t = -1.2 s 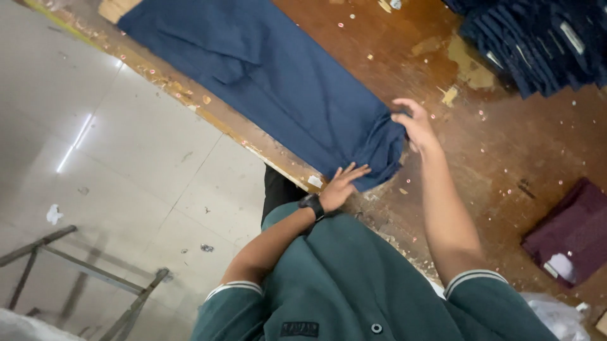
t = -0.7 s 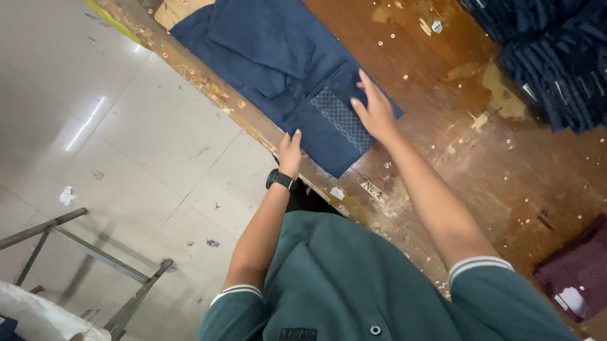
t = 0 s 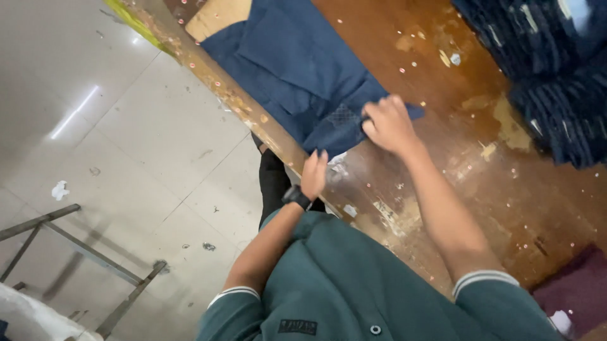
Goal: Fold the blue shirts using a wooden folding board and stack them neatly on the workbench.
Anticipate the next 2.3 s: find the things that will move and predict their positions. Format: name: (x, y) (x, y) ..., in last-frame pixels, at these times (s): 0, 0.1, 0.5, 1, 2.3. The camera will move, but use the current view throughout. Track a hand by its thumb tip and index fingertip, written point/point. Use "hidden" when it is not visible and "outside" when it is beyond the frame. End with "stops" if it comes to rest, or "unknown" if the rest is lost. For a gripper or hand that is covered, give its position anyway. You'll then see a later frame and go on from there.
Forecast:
navy blue embroidered shirt: (303, 81) (293, 67) (262, 30) (263, 17) (289, 36)
wooden folding board: (256, 47) (256, 47) (256, 47) (259, 4) (293, 57)
left hand: (324, 152)/(327, 144) (298, 124)/(295, 126) (198, 23)/(216, 29) (206, 28)/(195, 27) (249, 85)/(246, 85)
right hand: (365, 123)/(369, 117) (336, 81)/(342, 74) outside outside (346, 75)/(345, 71)

